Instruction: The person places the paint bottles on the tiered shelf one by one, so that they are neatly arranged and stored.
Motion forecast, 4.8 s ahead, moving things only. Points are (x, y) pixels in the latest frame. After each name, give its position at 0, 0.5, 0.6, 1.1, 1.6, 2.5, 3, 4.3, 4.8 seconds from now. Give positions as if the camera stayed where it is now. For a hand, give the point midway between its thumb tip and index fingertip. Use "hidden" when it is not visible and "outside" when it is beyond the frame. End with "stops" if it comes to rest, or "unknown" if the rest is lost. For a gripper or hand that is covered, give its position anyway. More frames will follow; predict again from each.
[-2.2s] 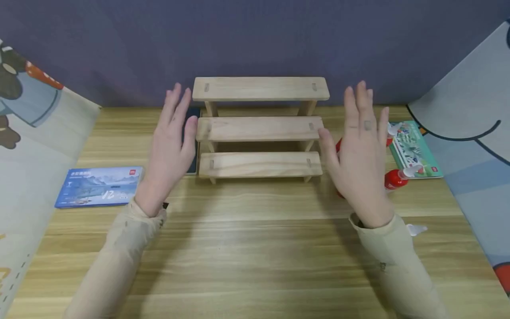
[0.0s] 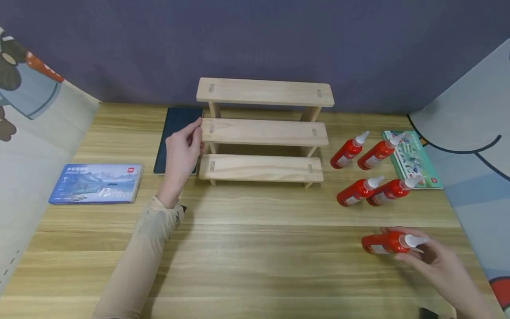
red paint bottle with white nozzle: (389, 243) (385, 237) (384, 236) (377, 222) (371, 208) (352, 166) (342, 148) (326, 121) (326, 119)
right hand: (398, 244) (394, 236) (395, 235) (388, 223) (381, 207) (360, 161) (349, 139) (334, 110) (332, 108)

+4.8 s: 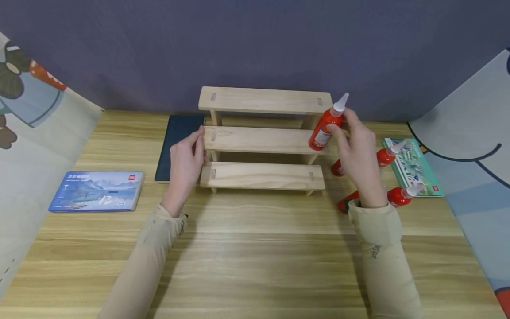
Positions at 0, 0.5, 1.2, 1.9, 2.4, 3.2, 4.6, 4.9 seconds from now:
red paint bottle with white nozzle: (347, 204) (347, 204) (347, 204) (347, 204) (347, 204) (360, 203) stops
right hand: (333, 116) (338, 114) (365, 125) (376, 153) (375, 172) (366, 192) (363, 198) (362, 198)

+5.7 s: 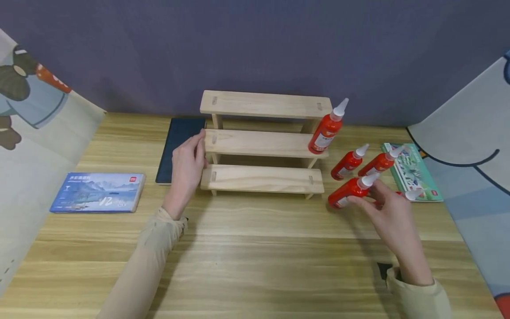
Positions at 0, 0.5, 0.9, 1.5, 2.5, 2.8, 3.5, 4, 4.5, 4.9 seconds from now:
red paint bottle with white nozzle: (350, 191) (345, 189) (344, 185) (325, 173) (297, 146) (288, 139) (272, 130) stops
right hand: (356, 190) (352, 186) (350, 183) (329, 171) (300, 140) (291, 132) (272, 121) (270, 120) (280, 119) (302, 127)

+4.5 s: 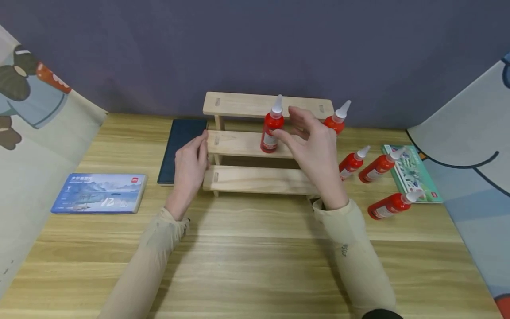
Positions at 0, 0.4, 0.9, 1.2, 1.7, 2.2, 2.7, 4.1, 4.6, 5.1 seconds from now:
right hand: (283, 121) (306, 129) (344, 139) (364, 151) (382, 163) (402, 172) (411, 180) (410, 204) (407, 207) (401, 207)

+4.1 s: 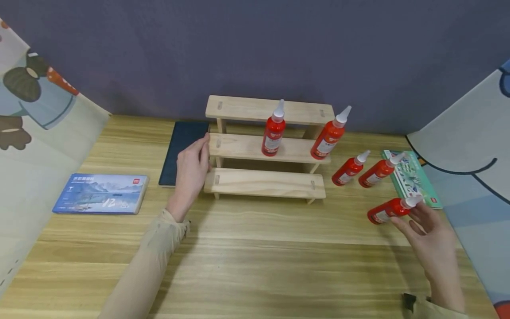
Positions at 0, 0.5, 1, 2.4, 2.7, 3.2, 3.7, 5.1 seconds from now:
red paint bottle with white nozzle: (390, 210) (391, 210) (391, 209) (375, 197) (372, 195) (356, 186) (345, 182) (298, 167)
right hand: (409, 208) (406, 211) (400, 211) (388, 196) (384, 193) (367, 183) (353, 180) (306, 162)

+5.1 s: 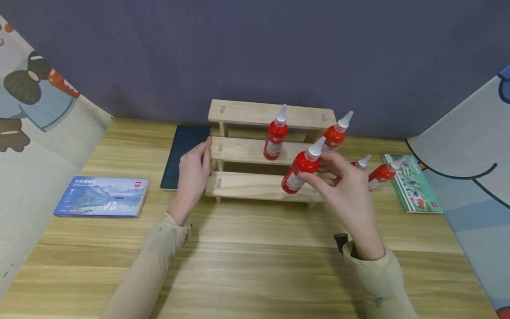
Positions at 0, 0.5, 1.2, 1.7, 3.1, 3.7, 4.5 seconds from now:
red paint bottle with white nozzle: (301, 171) (277, 166) (255, 156) (244, 144) (225, 135) stops
right hand: (308, 166) (281, 161) (256, 151) (245, 139) (223, 128) (227, 125) (246, 132)

